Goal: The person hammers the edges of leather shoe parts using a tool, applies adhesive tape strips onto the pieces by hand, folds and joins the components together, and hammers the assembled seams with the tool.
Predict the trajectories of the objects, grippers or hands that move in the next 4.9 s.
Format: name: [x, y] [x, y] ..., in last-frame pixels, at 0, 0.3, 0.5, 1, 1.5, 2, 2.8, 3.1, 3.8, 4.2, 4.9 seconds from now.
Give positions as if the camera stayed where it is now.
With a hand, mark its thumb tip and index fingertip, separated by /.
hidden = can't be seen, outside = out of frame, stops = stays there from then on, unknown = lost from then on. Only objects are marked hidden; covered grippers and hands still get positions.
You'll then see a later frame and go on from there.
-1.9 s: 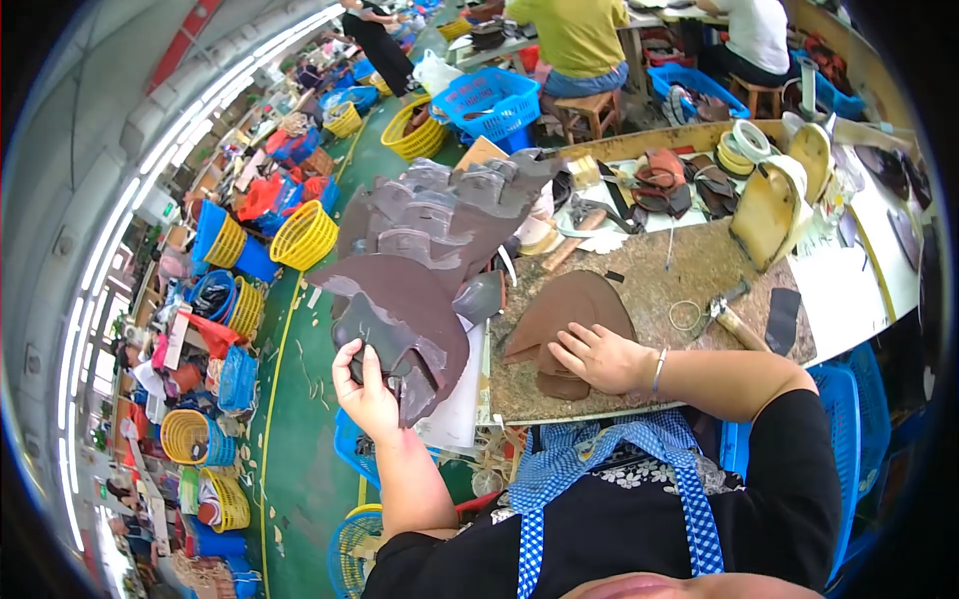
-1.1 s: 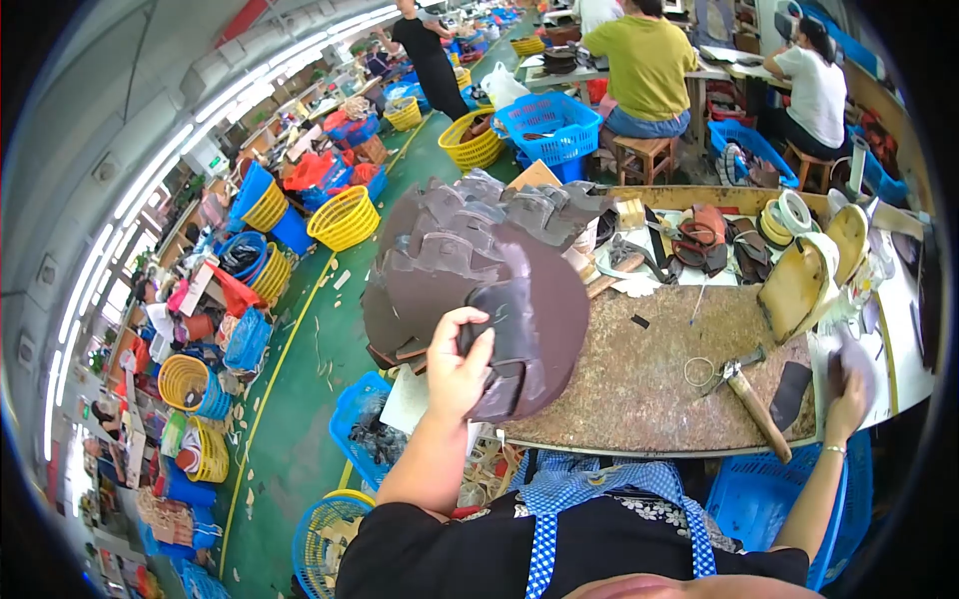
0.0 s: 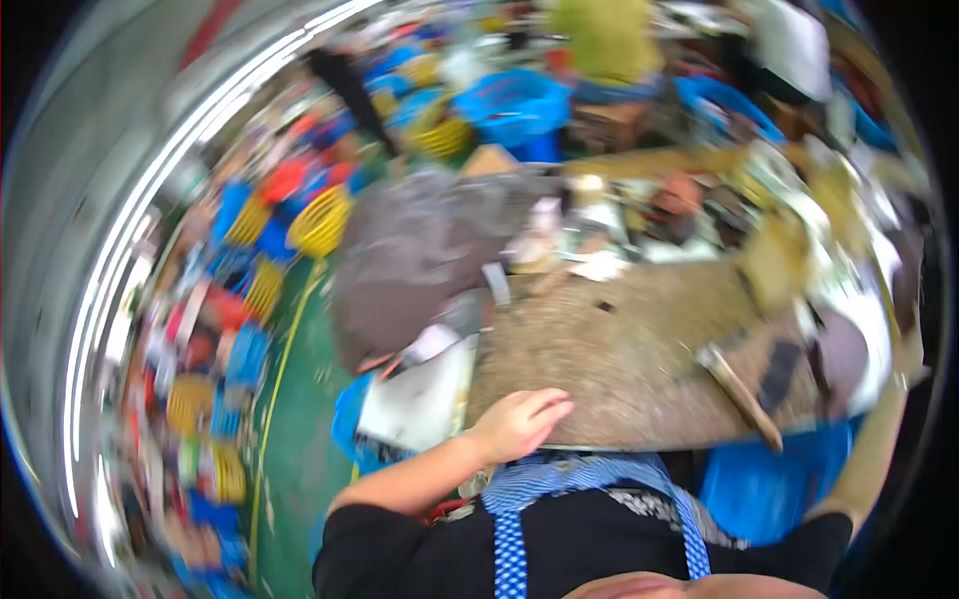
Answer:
dark brown leather upper with black tab: [904, 277] [871, 310] stops
dark brown leather shoe upper: hidden hidden hidden [410, 287] [415, 290] [428, 311] [529, 378] [547, 449] [568, 467] [567, 479] [564, 470]
wooden-handled metal hammer: [710, 356] [710, 356] [710, 356] [710, 356] [710, 356] [710, 356] [710, 356] [710, 356] [720, 348] [683, 406] [636, 437]
left hand: [551, 423]/[568, 407] [486, 399]/[494, 378] [421, 281]/[421, 263] [395, 228]/[369, 214] [397, 253]/[382, 232] [401, 257]/[383, 234] [387, 240]/[338, 211] [567, 338]/[579, 324] [567, 421]/[577, 407] [589, 439]/[600, 430] [585, 418]/[599, 412]
right hand: [903, 315]/[905, 293] [881, 266]/[883, 249] [876, 253]/[879, 236] [854, 194]/[860, 179] [480, 298]/[468, 246] [452, 282]/[460, 261] [534, 352]/[540, 325] [581, 330]/[578, 333] [731, 379]/[741, 371] [665, 434]/[667, 426] [628, 452]/[633, 438]

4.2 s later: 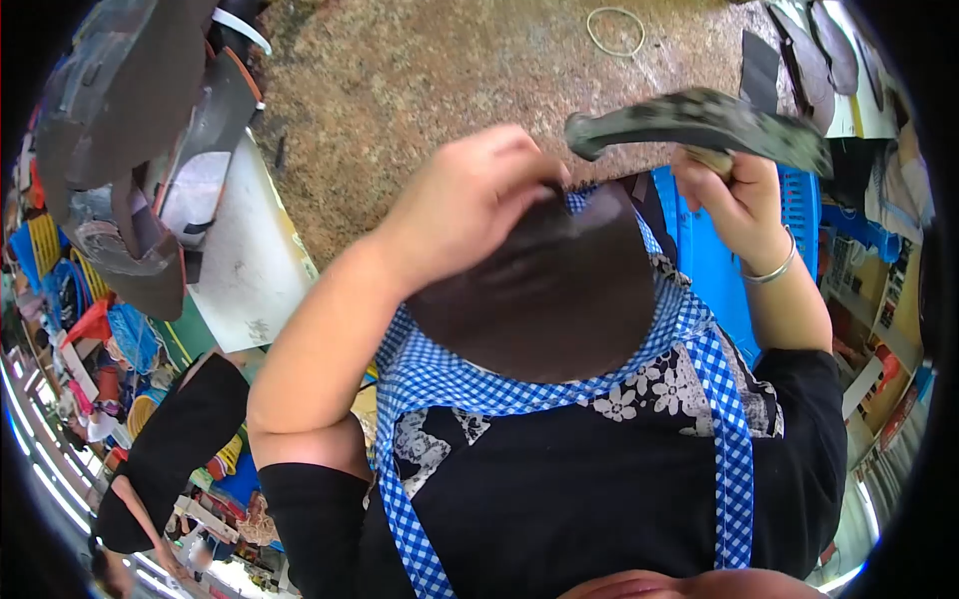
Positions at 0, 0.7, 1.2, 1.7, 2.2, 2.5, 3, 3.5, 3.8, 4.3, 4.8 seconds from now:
dark brown leather shoe upper: [532, 285] [519, 269] [517, 271] [514, 270] [521, 272] stops
wooden-handled metal hammer: [701, 123] [622, 181] [618, 170] [605, 190] [602, 188] [604, 170] [589, 163] [574, 176] [584, 162] [583, 169] [564, 184]
left hand: [535, 199]/[551, 180] [508, 163]/[531, 145] [494, 172]/[523, 149] [495, 154]/[517, 131] [489, 172]/[510, 156] [493, 178]/[511, 158] [490, 173]/[503, 153] [475, 183]/[482, 160] [477, 194]/[490, 167] [464, 193]/[476, 171] [458, 195]/[466, 172]
right hand: [675, 170]/[669, 154] [612, 206]/[616, 181] [616, 183]/[622, 165] [615, 196]/[614, 172] [607, 191]/[614, 167] [601, 188]/[620, 171] [586, 186]/[613, 162] [575, 189]/[601, 159] [579, 185]/[599, 154] [583, 183]/[586, 151] [572, 186]/[569, 155]

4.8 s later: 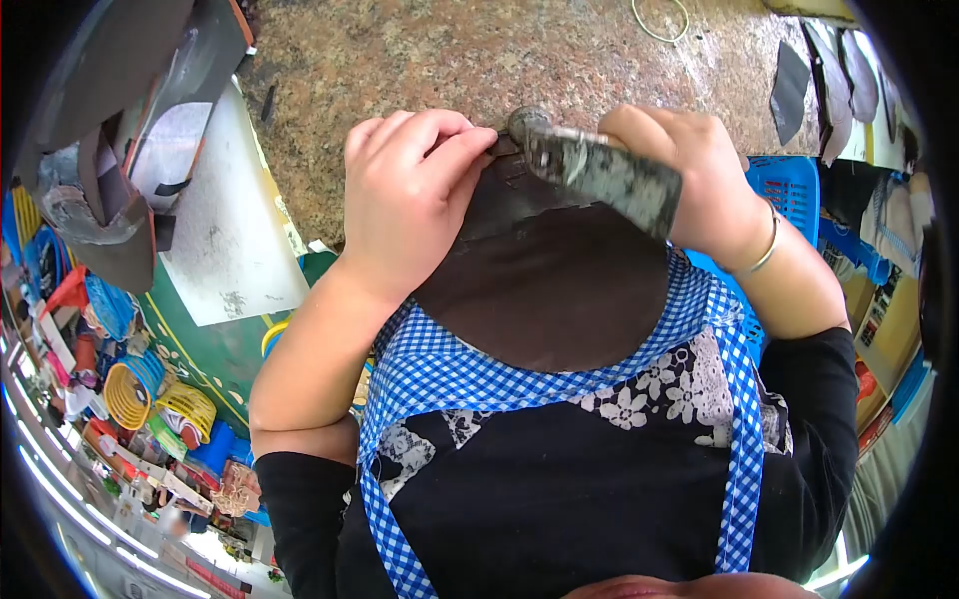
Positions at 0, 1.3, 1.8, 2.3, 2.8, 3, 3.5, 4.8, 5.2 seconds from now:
dark brown leather shoe upper: [542, 261] [548, 246] [547, 247] [548, 247] [550, 246] [552, 245] [562, 244] [559, 235] outside
dark brown leather shoe upper: [96, 219] [96, 219] [96, 219] [96, 219] [96, 219] [96, 219] [96, 219] [96, 219] [117, 227]
wooden-handled metal hammer: [593, 165] [575, 134] [525, 161] [519, 172] [503, 174] [510, 154] [483, 158] [518, 161] hidden
left hand: [473, 164]/[486, 139] [465, 176]/[477, 154] [452, 177]/[456, 160] [445, 185]/[445, 169] [444, 189]/[431, 175] [446, 194]/[433, 180] [454, 200]/[442, 189] [458, 203]/[431, 215] [65, 222]/[30, 242]
right hand: [602, 169]/[608, 135] [557, 141]/[591, 107] [533, 171]/[562, 129] [530, 175]/[549, 135] [511, 177]/[537, 139] [513, 172]/[541, 129] [500, 170]/[531, 128] [567, 154]/[556, 124] outside

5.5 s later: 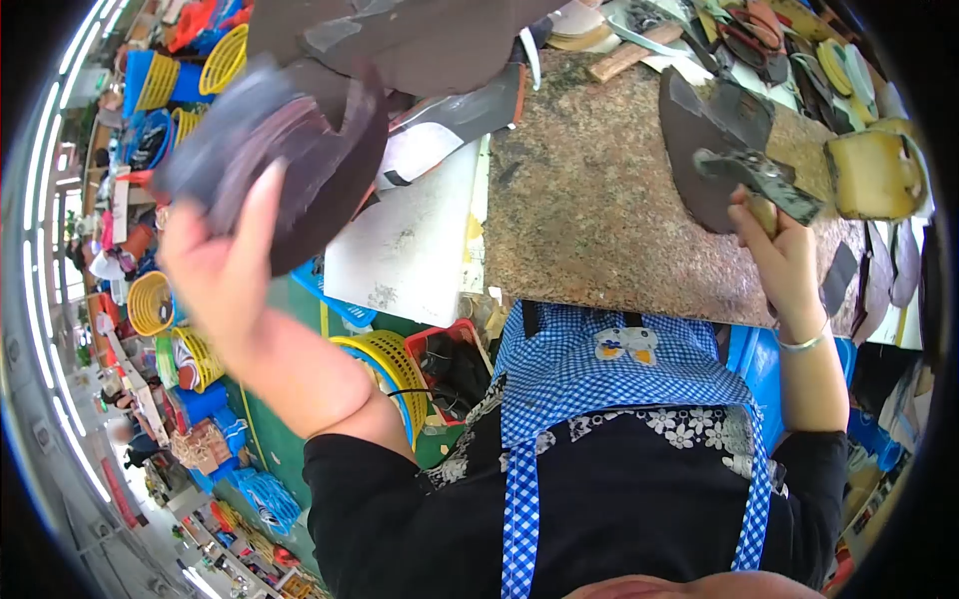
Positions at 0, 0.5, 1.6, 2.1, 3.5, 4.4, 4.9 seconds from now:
dark brown leather shoe upper: [285, 165] [614, 372] [623, 348] [616, 354] [616, 352] [621, 358] [624, 359]
wooden-handled metal hammer: [758, 180] [728, 290] [746, 298] [716, 314] [707, 288] [695, 307] [693, 303]
left hand: [272, 174]/[236, 138] [560, 218]/[601, 239] [659, 269]/[678, 261] [645, 274]/[666, 267] [640, 273]/[656, 260] [638, 290]/[651, 269] [632, 295]/[645, 274]
right hand: [733, 211]/[737, 193] [680, 376]/[678, 331] [726, 319]/[736, 296] [719, 324]/[726, 305] [697, 305]/[722, 298] [695, 312]/[717, 297] [692, 310]/[710, 289]

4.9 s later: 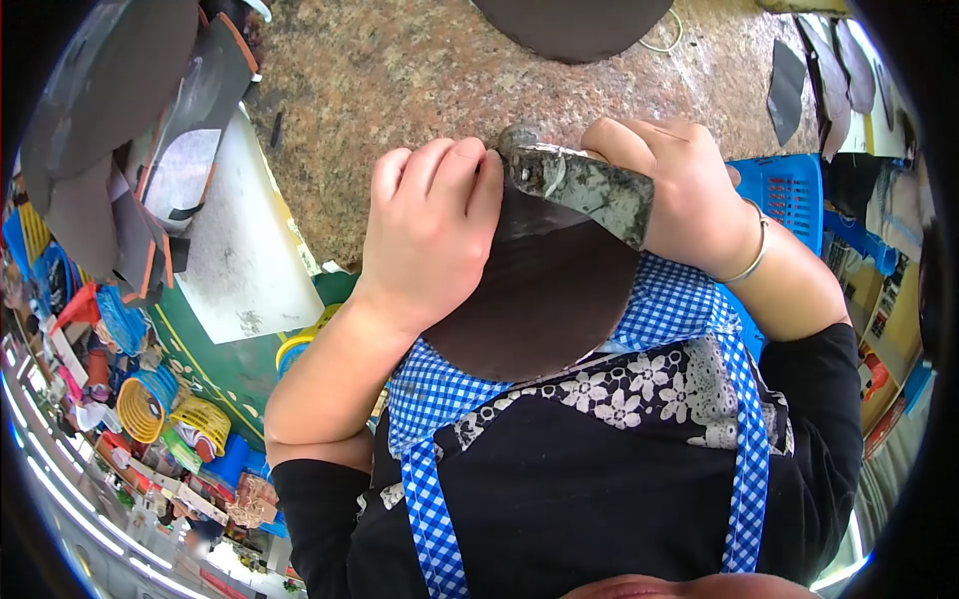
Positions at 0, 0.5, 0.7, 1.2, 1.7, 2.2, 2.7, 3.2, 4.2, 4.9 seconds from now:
wooden-handled metal hammer: [577, 180] [569, 166] [565, 170] [556, 179] [544, 164] [508, 144] [508, 207] [509, 198] [471, 207] [454, 209]
left hand: [482, 202]/[489, 165] [465, 205]/[475, 168] [454, 189]/[459, 171] [444, 205]/[448, 170] [439, 208]/[446, 180] [436, 205]/[437, 181] [440, 214]/[439, 194] [431, 221]/[433, 200] [434, 219]/[421, 210] [446, 239]/[431, 232]
right hand: [581, 188]/[596, 151] [574, 182]/[585, 146] [564, 178]/[573, 149] [558, 181]/[560, 149] [547, 177]/[557, 145] [519, 180]/[541, 142] [517, 202]/[536, 170] [515, 197]/[524, 160] [481, 213]/[501, 172] [481, 213]/[499, 174]

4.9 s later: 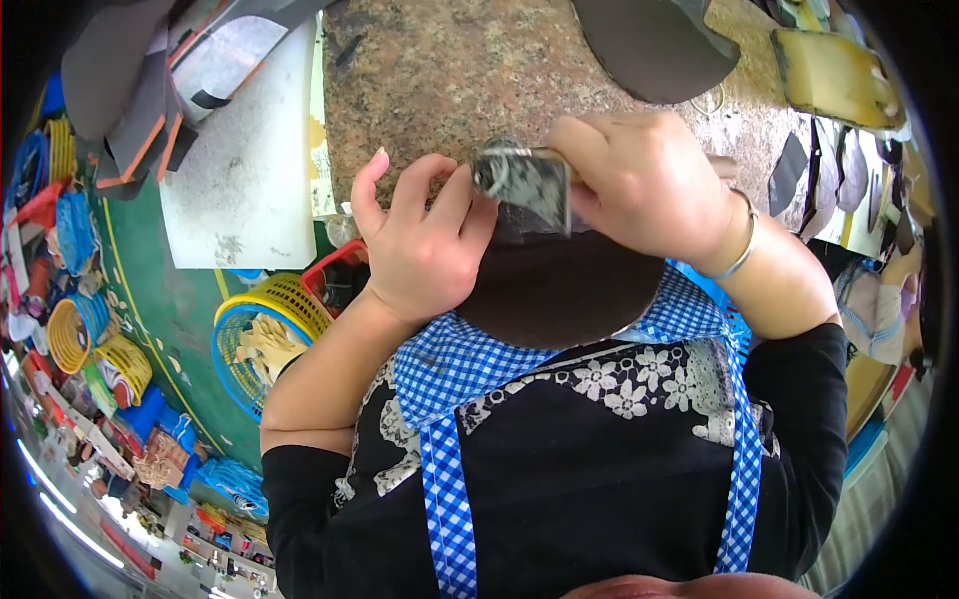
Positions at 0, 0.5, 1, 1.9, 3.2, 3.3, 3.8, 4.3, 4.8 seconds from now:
dark brown leather shoe upper: [557, 255] [554, 257] [659, 112] [695, 35] [695, 35] [695, 35] [695, 35] [695, 35] hidden
dark brown leather shoe upper: hidden outside outside [547, 250] [549, 283] [536, 288] [540, 263] [526, 263] [528, 263]
wooden-handled metal hammer: [521, 180] [544, 162] [776, 55] [783, 78] [654, 160] [651, 162] [680, 164] [656, 221] [659, 208]
left hand: [481, 212]/[474, 200] [484, 192]/[459, 188] [338, 26]/outside [510, 52]/outside [552, 222]/[542, 198] [534, 231]/[518, 210] [536, 143]/[565, 122] [546, 155]/[579, 147] [538, 164]/[576, 148]
right hand: [543, 192]/[576, 162] [546, 187]/[578, 159] [754, 70]/[762, 42] [863, 270]/[686, 93] [602, 227]/[627, 204] [593, 226]/[618, 204] [661, 184]/[676, 158] [646, 229]/[664, 204] [649, 214]/[657, 190]

